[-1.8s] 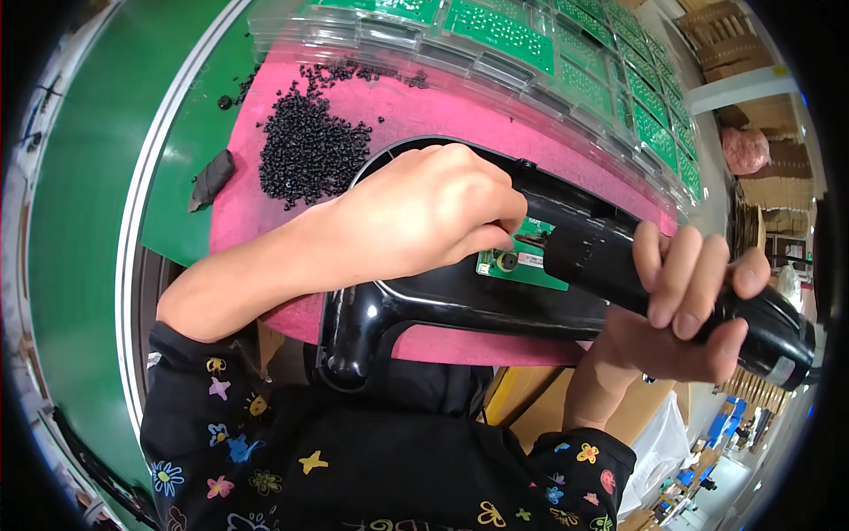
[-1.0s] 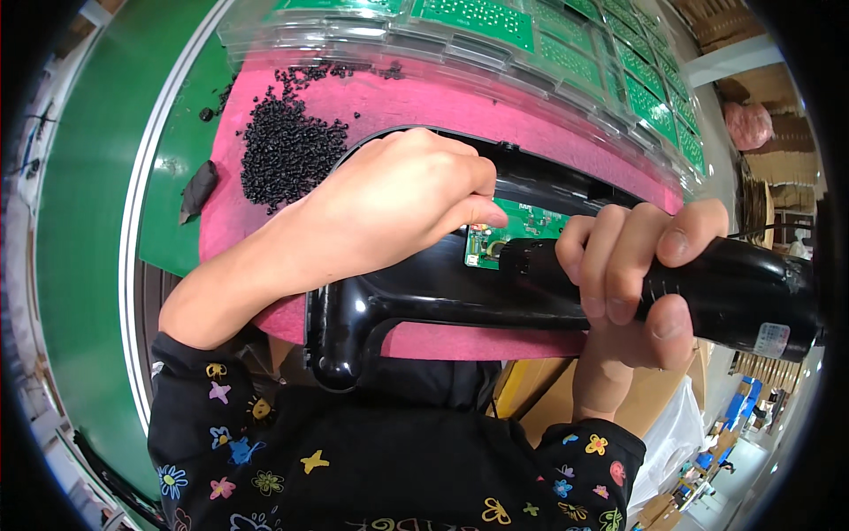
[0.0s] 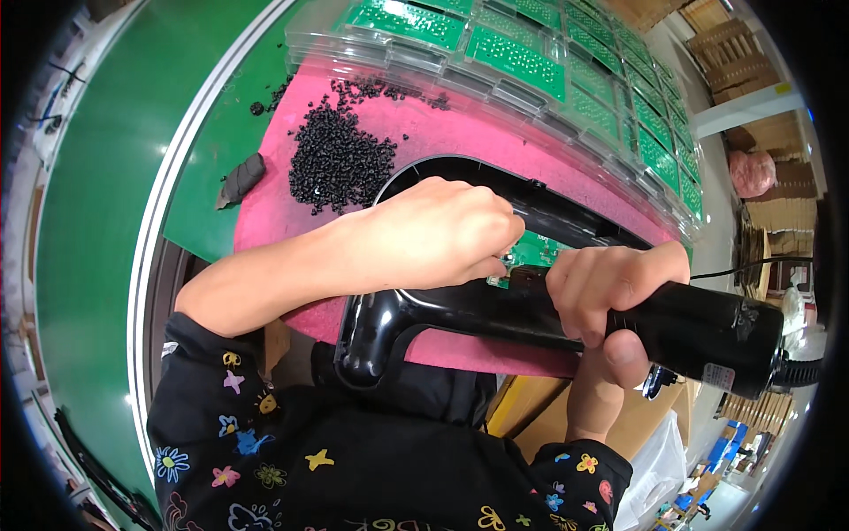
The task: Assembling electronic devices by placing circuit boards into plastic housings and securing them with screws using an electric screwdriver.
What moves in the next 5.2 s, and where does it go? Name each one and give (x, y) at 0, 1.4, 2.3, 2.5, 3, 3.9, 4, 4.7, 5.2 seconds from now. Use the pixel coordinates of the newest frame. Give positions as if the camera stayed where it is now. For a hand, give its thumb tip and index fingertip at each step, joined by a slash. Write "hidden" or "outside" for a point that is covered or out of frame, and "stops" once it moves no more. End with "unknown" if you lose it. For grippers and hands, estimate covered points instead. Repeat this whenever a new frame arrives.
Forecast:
black electric screwdriver: (657, 319) (705, 319) (692, 302) (691, 304) (665, 219) stops
black plastic housing with circuit board: (478, 292) (478, 292) (478, 292) (478, 292) (528, 277) (237, 225) (137, 95) (116, 113) (121, 141)
black plastic housing: hidden hidden hidden hidden hidden (629, 446) (629, 446) (662, 405) (687, 367)
white foam packing sheet: (653, 471) (653, 471) (653, 471) (653, 471) (653, 471) (653, 471) (665, 489) (669, 464) (669, 464)
left hand: (496, 265)/(488, 241) (497, 250)/(494, 227) (460, 275)/(519, 234) (487, 268)/(537, 218) (471, 187)/(483, 162) (80, 134)/(101, 140) (64, 149)/(80, 138) (95, 115)/(127, 110) (406, 177)/(400, 28)
right hand: (590, 361)/(628, 290) (713, 348)/(729, 289) (666, 321)/(678, 269) (692, 318)/(688, 266) (692, 250)/(692, 242) (725, 405)/(733, 426) (706, 409)/(713, 429) (632, 420)/(632, 415) (656, 388)/(664, 387)

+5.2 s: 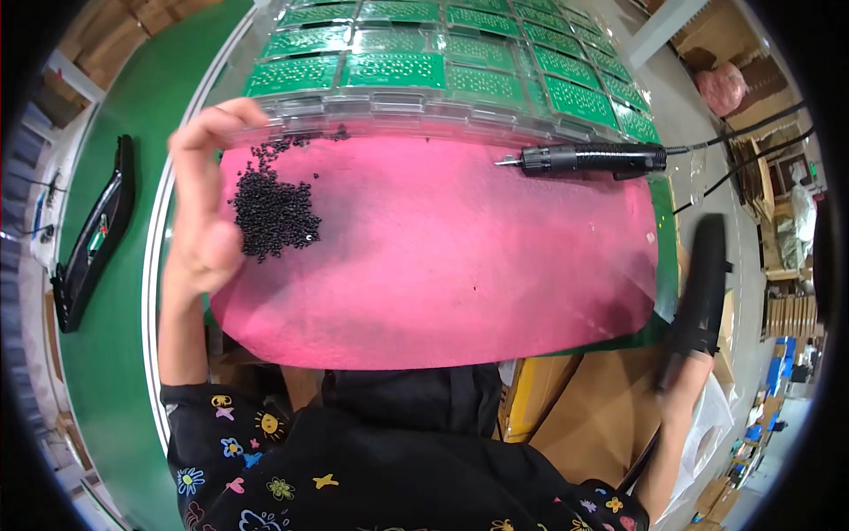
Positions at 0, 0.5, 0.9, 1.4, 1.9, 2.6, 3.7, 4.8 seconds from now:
black plastic housing: (698, 303) (487, 267) (479, 261) (459, 281) stops
green circuit board: (637, 125) (637, 125) (608, 100) (511, 151) (484, 271) (476, 255) (477, 246) (477, 246)
left hand: (235, 236)/(232, 114) (445, 204)/(452, 168) (401, 186)/(402, 173) (428, 214)/(441, 143) (424, 296)/(468, 215) (415, 282)/(437, 217) (429, 284)/(436, 204) (358, 173)/(366, 161)
right hand: (669, 337)/(677, 333) (513, 162)/(517, 142) (590, 75)/(586, 69) (568, 121)/(556, 107) (540, 268)/(551, 220) (528, 286)/(528, 224) (532, 282)/(532, 202) (663, 141)/(649, 104)

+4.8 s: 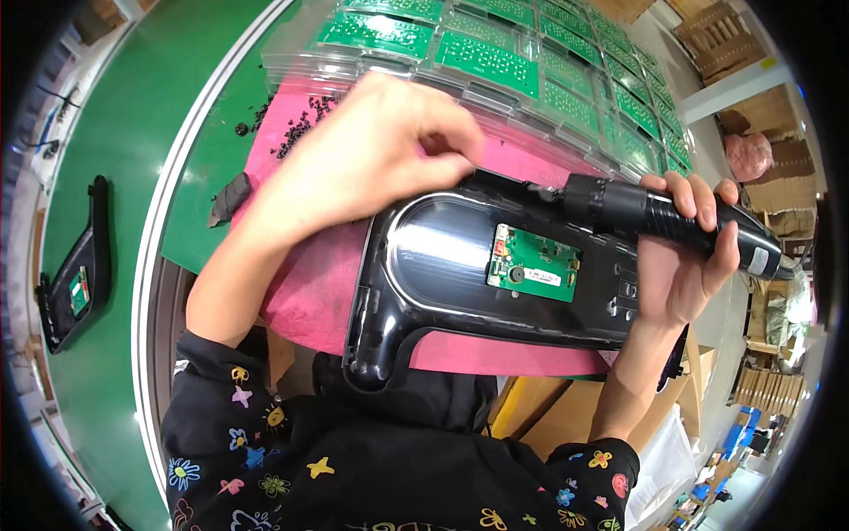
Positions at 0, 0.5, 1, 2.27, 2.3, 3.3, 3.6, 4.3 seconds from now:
black electric screwdriver: (663, 219) (664, 261) (660, 265) (672, 217) (672, 214) (650, 269) (628, 240) (613, 180)
left hand: (457, 162)/(469, 152) (512, 222)/(533, 206) (515, 239)/(544, 221) (484, 262)/(479, 246) (483, 261)/(477, 245) (498, 260)/(505, 239) (471, 243)/(470, 225) (463, 254)/(469, 226)
right hand: (735, 233)/(729, 196) (739, 314)/(745, 271) (728, 326)/(735, 281) (689, 210)/(671, 181) (682, 207)/(664, 180) (762, 334)/(761, 271) (730, 282)/(716, 217) (622, 173)/(598, 150)

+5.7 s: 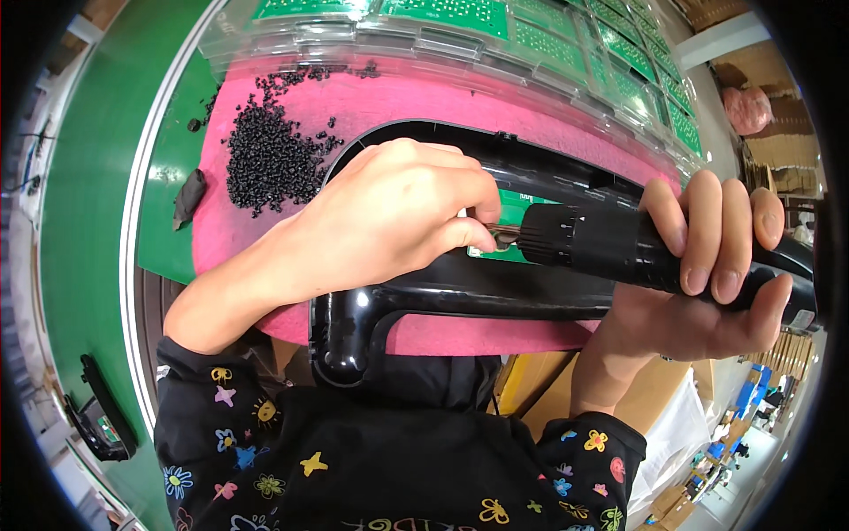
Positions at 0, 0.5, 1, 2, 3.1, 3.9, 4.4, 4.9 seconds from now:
black electric screwdriver: (663, 252) (645, 237) (655, 260) (674, 253) (707, 278) (711, 283) (697, 186) (668, 174)
black plastic housing: (478, 265) (478, 265) (478, 265) (478, 265) (478, 265) (478, 265) (508, 271) (542, 285)
green circuit board: (511, 226) (511, 226) (511, 226) (511, 226) (511, 226) (511, 226) (516, 266) (554, 294)
left hand: (487, 239)/(481, 215) (464, 222)/(470, 195) (479, 196)/(478, 175) (485, 253)/(473, 221) (432, 170)/(469, 157) (441, 163)/(477, 111) (438, 190)/(433, 167) (439, 228)/(440, 188)
right hand: (785, 297)/(769, 234) (762, 259)/(736, 186) (720, 287)/(685, 194) (786, 304)/(770, 249) (742, 324)/(736, 250) (720, 345)/(715, 272) (762, 208)/(746, 186) (700, 385)/(752, 420)

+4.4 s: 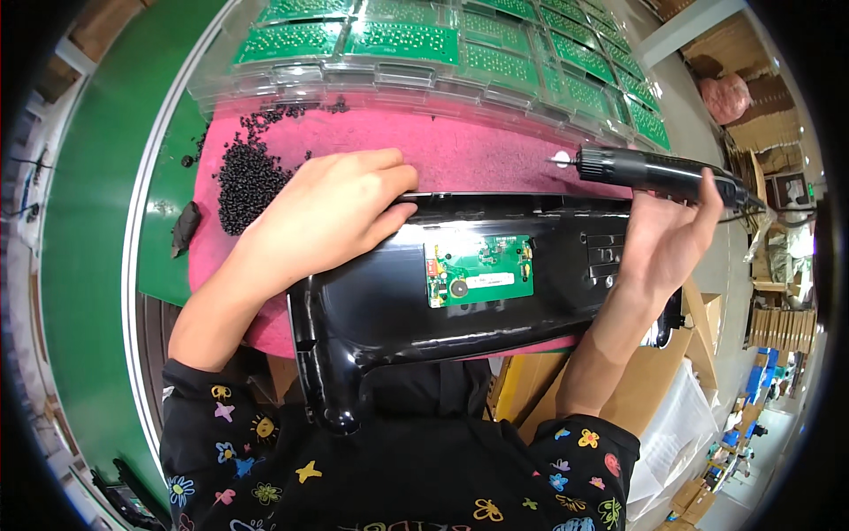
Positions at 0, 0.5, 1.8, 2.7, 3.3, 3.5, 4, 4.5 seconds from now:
black electric screwdriver: (657, 174) (632, 169) stops
black plastic housing: (478, 279) (509, 292) hidden hidden (46, 291) stops
black plastic housing: hidden hidden hidden (692, 421) (530, 266) (497, 251) (477, 247) (476, 261)
green circuit board: (479, 269) (496, 276) hidden hidden (66, 308) stops
green circuit board: (638, 90) (638, 90) (638, 90) (638, 90) (638, 90) (638, 90) (631, 66) (604, 24)
left hand: (402, 209)/(396, 189) (396, 236)/(393, 202) unknown
right hand: (720, 177)/(701, 160) (651, 342)/(716, 363) (609, 395)/(617, 392) (676, 412)/(675, 418) (513, 321)/(538, 316) (602, 100)/(617, 93) (619, 57)/(624, 52) (628, 37)/(634, 37)

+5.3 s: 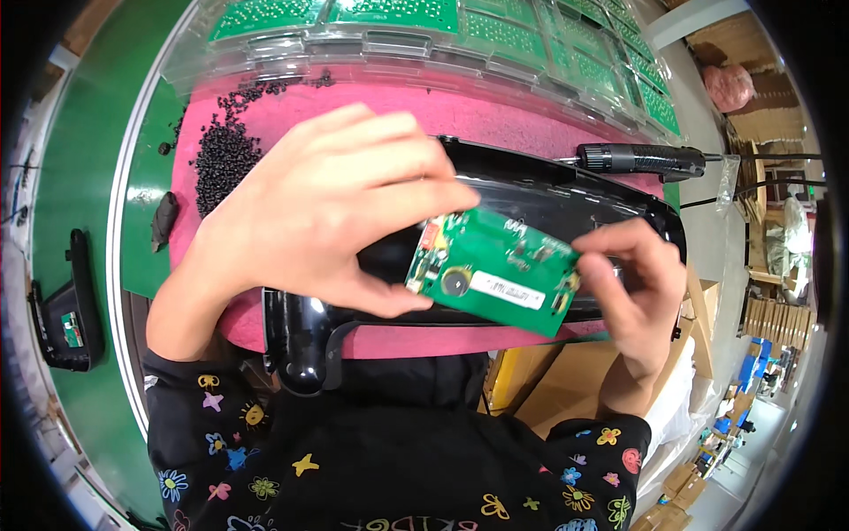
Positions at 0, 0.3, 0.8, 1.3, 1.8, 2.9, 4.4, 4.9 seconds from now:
black electric screwdriver: (639, 159) (639, 159) (639, 159) (639, 159) (639, 159) (652, 157) (656, 246) (645, 280)
green circuit board: (496, 269) (483, 285) (485, 240) (475, 233) (476, 233) (468, 236) stops
left hand: (406, 276)/(456, 193) (401, 303)/(444, 224) (404, 271)/(445, 194) (399, 266)/(440, 191) (399, 266)/(440, 192) (284, 149)/(296, 121) (433, 189)/(441, 175) (439, 221)/(446, 199)
right hand: (578, 262)/(583, 238) (529, 345)/(562, 241) (533, 289)/(550, 210) (527, 279)/(537, 204) (528, 278)/(537, 203) (686, 164)/(690, 145) (741, 317)/(774, 229) (716, 363)/(775, 268)

